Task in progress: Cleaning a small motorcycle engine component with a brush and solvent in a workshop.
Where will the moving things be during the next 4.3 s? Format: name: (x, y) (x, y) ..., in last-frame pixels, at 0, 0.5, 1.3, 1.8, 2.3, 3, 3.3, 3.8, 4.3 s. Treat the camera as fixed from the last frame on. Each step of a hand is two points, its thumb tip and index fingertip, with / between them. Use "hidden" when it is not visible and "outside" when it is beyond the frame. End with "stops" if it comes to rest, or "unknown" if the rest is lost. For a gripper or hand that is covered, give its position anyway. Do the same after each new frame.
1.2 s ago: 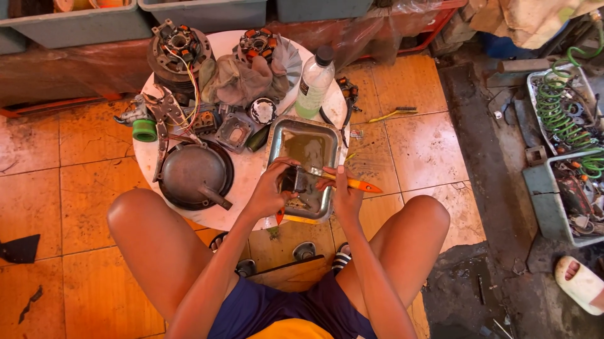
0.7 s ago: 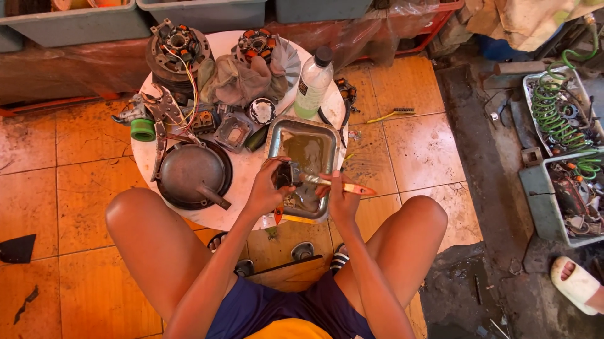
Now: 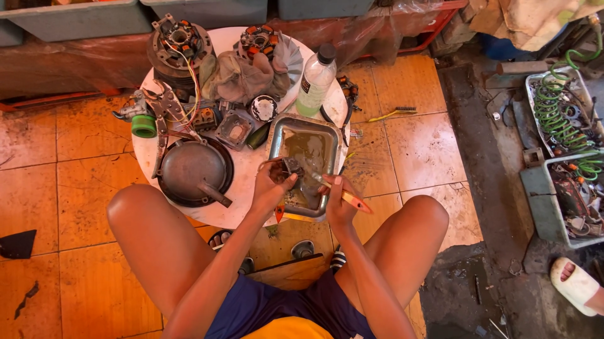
orange-handled paintbrush: (339, 192) (337, 191) (336, 189) (335, 191) (332, 198) (327, 203) (327, 202) (328, 183) (319, 202)
left hand: (297, 174)/(285, 160) (301, 174)/(288, 160) (298, 176)/(288, 162) (298, 176)/(288, 163) (290, 170)/(283, 163) (285, 165)/(278, 157) (283, 163)/(283, 161) (270, 154)/(289, 159) (276, 164)/(284, 172)
right hand: (340, 178)/(323, 178) (335, 177)/(316, 180) (335, 177)/(318, 178) (332, 179)/(315, 181) (325, 184)/(310, 184) (317, 190)/(306, 193) (320, 190)/(308, 190) (323, 172)/(315, 171) (311, 190)/(301, 189)

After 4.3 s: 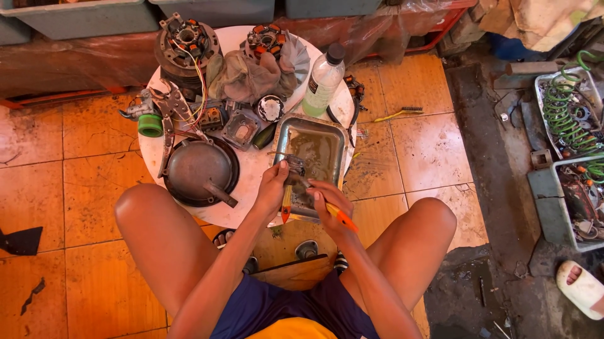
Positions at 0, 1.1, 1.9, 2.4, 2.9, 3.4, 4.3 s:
orange-handled paintbrush: (327, 204) (329, 187) (344, 189) (351, 187) (341, 199) (335, 205) (339, 198)
left hand: (281, 164)/(290, 172) (280, 163)/(291, 173) (282, 166)/(292, 168) (288, 165)/(293, 161) (288, 163)/(295, 161) (285, 163)/(295, 166) (286, 162)/(297, 171)
right hand: (319, 191)/(308, 190) (325, 177)/(322, 178) (339, 177)/(324, 184) (351, 175)/(333, 180) (331, 184)/(318, 188) (326, 190)/(314, 194) (334, 183)/(319, 186)

